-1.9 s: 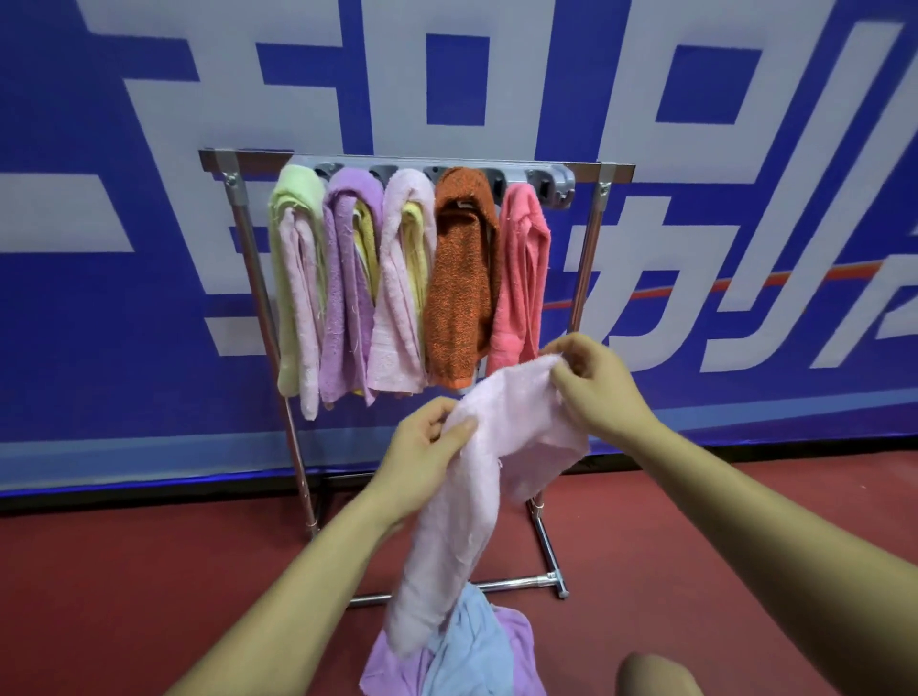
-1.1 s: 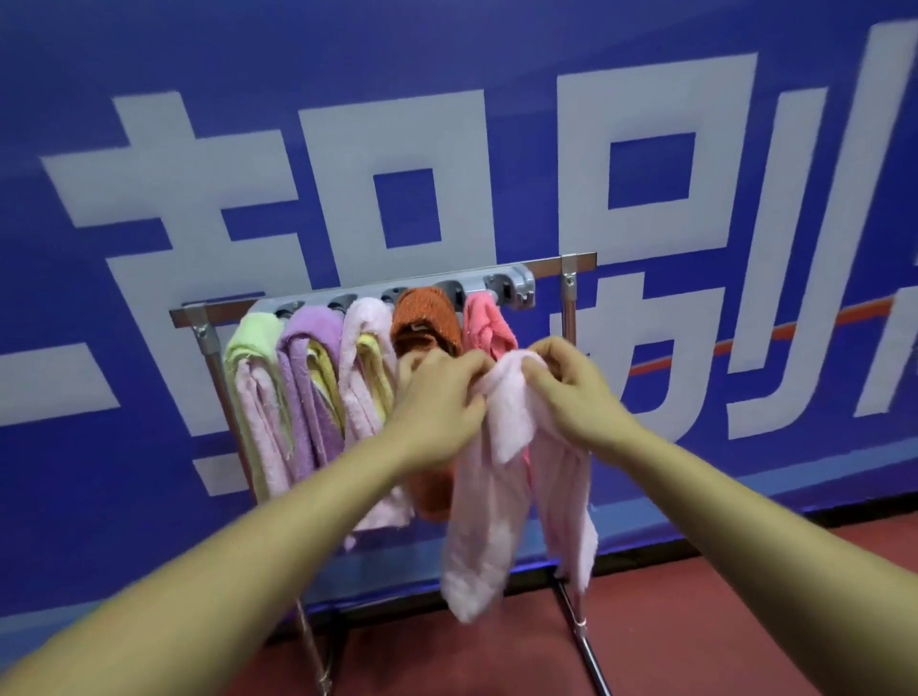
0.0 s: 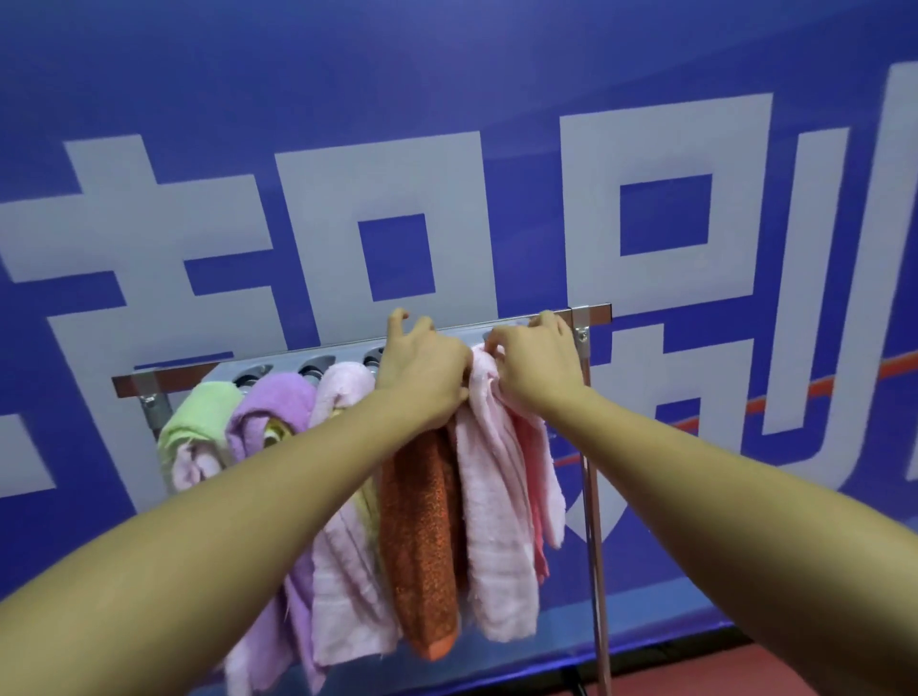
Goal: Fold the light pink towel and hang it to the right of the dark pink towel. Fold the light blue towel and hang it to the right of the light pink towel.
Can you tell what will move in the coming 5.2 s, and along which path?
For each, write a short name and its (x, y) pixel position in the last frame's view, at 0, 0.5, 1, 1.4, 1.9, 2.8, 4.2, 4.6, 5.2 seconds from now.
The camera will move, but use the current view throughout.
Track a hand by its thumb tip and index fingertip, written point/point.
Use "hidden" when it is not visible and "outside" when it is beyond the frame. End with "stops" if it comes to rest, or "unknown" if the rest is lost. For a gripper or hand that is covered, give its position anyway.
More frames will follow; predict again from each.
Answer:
light pink towel: (496, 488) (478, 490) (485, 495) (474, 643) stops
left hand: (469, 373)/(453, 377) (469, 337)/(468, 326) (472, 355)/(479, 339) (445, 455)/(446, 434) outside outside outside outside outside
right hand: (500, 357)/(489, 351) (490, 356)/(493, 381) (494, 373)/(489, 353) (514, 465)/(498, 415) outside outside outside outside outside

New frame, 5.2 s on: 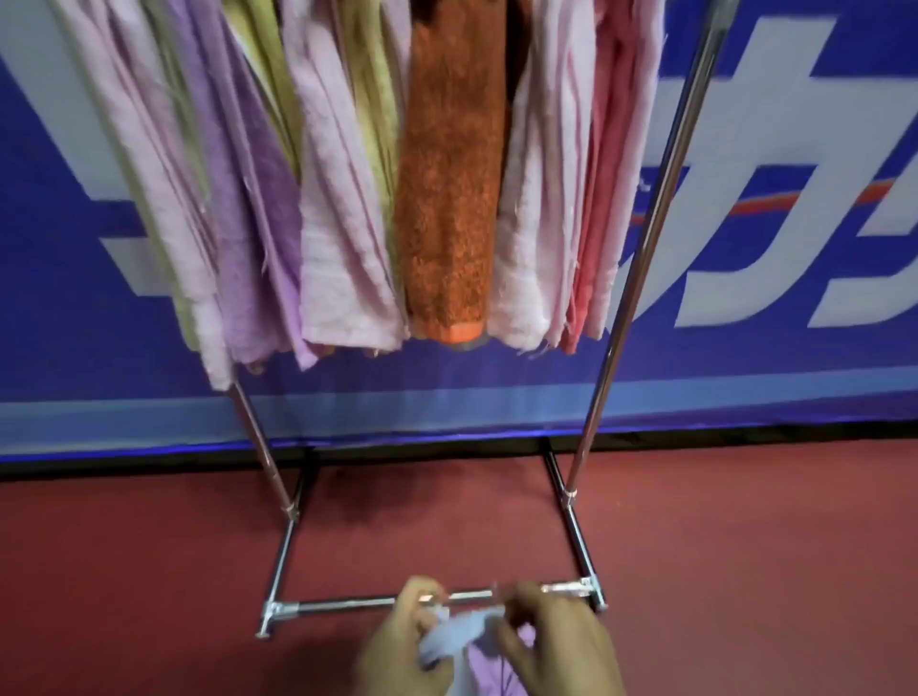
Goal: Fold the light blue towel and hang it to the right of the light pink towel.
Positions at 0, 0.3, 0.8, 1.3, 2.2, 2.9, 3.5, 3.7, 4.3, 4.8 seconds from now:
light blue towel: (459, 641) (451, 635) (428, 618) (436, 639) (420, 620) (409, 602) (455, 598) (458, 583) (438, 639) (426, 614)
left hand: (452, 643)/(467, 606) (457, 600)/(448, 595) (413, 563)/(413, 557) (442, 565)/(450, 578) (393, 538)/(401, 535) (314, 517)/(317, 534) (448, 591)/(457, 577) (470, 611)/(475, 592) (412, 598)/(426, 566) (417, 542)/(409, 548)
right hand: (489, 606)/(484, 596) (467, 580)/(455, 558) (473, 570)/(476, 578) (455, 579)/(447, 564) (440, 623)/(469, 638) (486, 580)/(495, 602) (465, 560)/(464, 566) (458, 560)/(450, 568) (461, 600)/(441, 602) (469, 608)/(481, 607)

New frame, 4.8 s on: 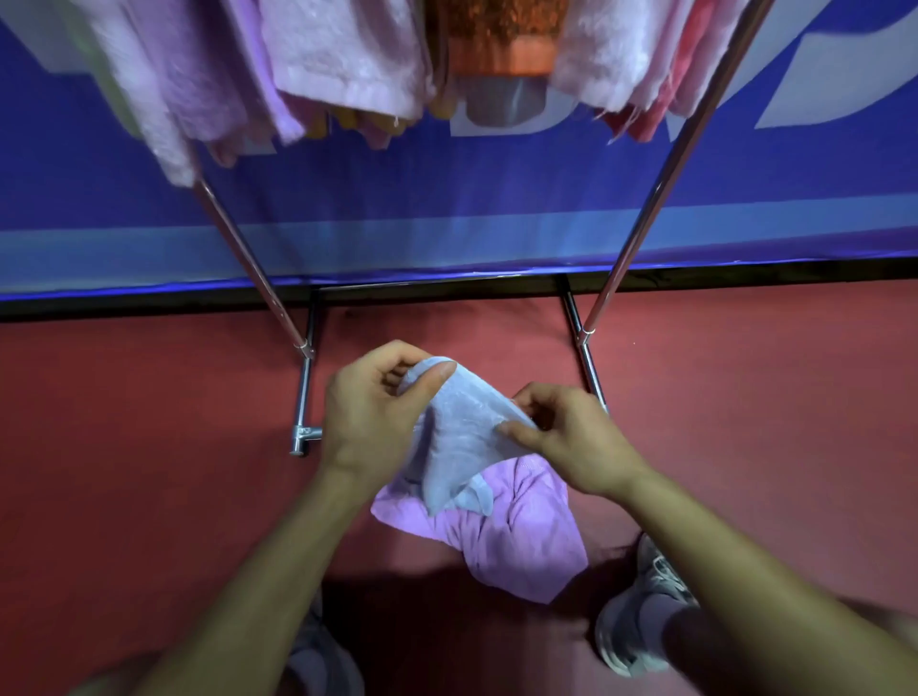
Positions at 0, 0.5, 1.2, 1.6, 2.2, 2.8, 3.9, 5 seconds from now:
light blue towel: (456, 433) (498, 363) (709, 437) (625, 464) outside hidden (570, 308) (557, 453)
left hand: (449, 366)/(440, 372) (383, 226)/(365, 248) unknown
right hand: (501, 429)/(514, 428) (635, 262)/(644, 286) unknown

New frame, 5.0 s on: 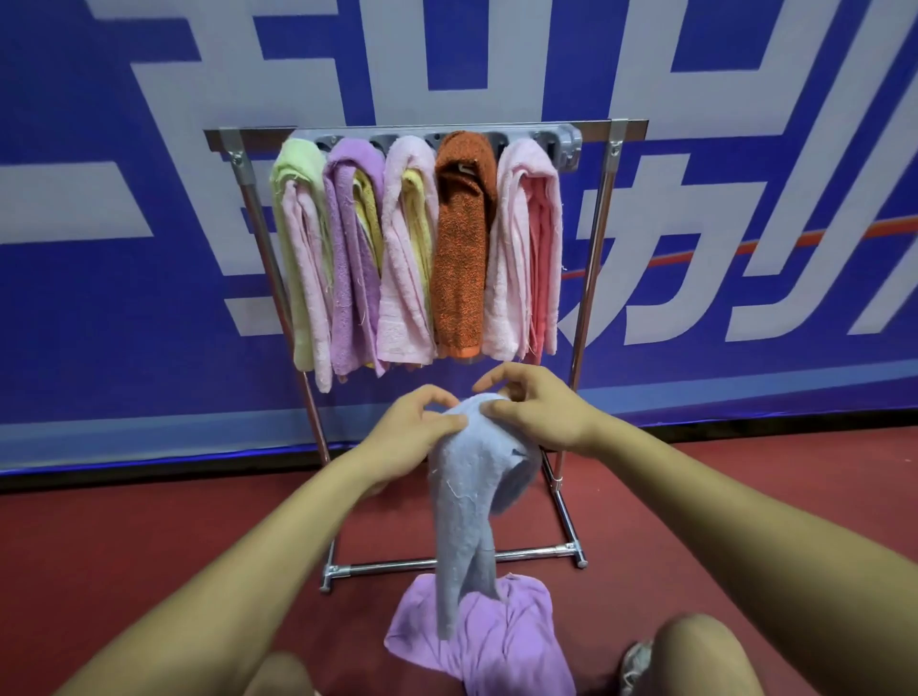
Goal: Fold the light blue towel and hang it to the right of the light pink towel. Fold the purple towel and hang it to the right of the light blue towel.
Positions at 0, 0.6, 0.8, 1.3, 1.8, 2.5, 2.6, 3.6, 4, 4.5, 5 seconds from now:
light blue towel: (478, 481) (484, 477) (486, 486) (559, 420) (600, 247) (567, 262) (567, 264) (567, 349) stops
left hand: (469, 419)/(462, 413) (475, 417)/(487, 417) (516, 402)/(518, 413) (552, 344)/(565, 338) (580, 142)/(583, 148) (556, 139)/(566, 138) (562, 145)/(568, 143) (572, 172)/(565, 159) (523, 277)/(522, 260) (443, 485)/(449, 477) (447, 584)/(454, 579)
right hand: (488, 405)/(480, 392) (557, 433)/(541, 433) (534, 424)/(524, 432) (583, 310)/(574, 314) (624, 117)/(615, 114) (590, 184)/(587, 175) (594, 170)/(588, 162) (600, 153)/(597, 141) (572, 243)/(560, 233) (472, 488)/(458, 474) (498, 579)/(494, 554)

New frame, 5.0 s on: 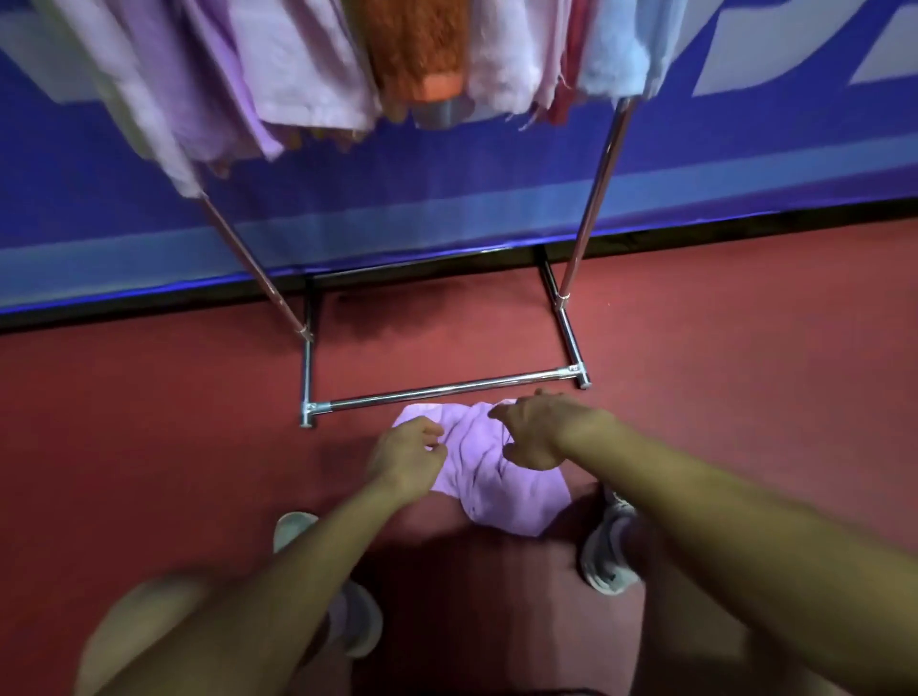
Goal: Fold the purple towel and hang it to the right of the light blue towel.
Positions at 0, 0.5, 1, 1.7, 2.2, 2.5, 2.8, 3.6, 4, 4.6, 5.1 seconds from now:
purple towel: (485, 471) (485, 471) (465, 451) (481, 439) (445, 440) (448, 378) (446, 364) (422, 372) (449, 372) (439, 394) (455, 357)
left hand: (434, 447)/(443, 439) (465, 492)/(469, 494) (484, 500)/(484, 504) (463, 442)/(463, 432) (426, 380)/(428, 372) (405, 362)/(406, 354) (473, 414)/(451, 394) (397, 324)/(413, 336) (443, 369)/(436, 372) (446, 356)/(455, 348) (417, 372)/(397, 385)
right hand: (500, 446)/(493, 410) (484, 453)/(483, 413) (489, 465)/(480, 417) (496, 442)/(481, 416) (475, 388)/(465, 382) (469, 345)/(462, 350) (457, 334)/(453, 327) (435, 362)/(440, 370) (473, 320)/(468, 322) (449, 367)/(434, 344) (510, 302)/(517, 319)

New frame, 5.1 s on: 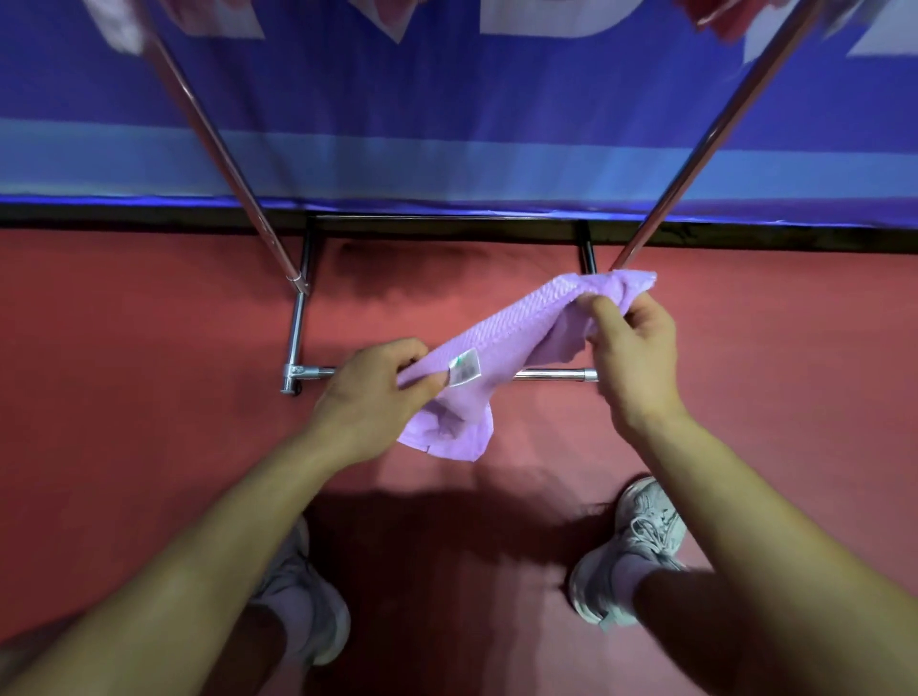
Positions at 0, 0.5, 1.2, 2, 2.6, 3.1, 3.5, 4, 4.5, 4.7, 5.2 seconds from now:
purple towel: (495, 359) (473, 360) (468, 368) (461, 378) (479, 367) (463, 353) (485, 347) hidden hidden hidden hidden
left hand: (441, 372)/(413, 387) (410, 320)/(403, 339) (460, 337)/(462, 347) (419, 295)/(453, 307) (445, 335)/(448, 329) (412, 301)/(401, 294) (408, 205)/(377, 224) unknown
right hand: (585, 299)/(597, 326) (574, 297)/(572, 333) (462, 374)/(492, 390) (505, 349)/(494, 372) (557, 317)/(548, 350) (552, 292)/(550, 319) (675, 222)/(654, 274) unknown

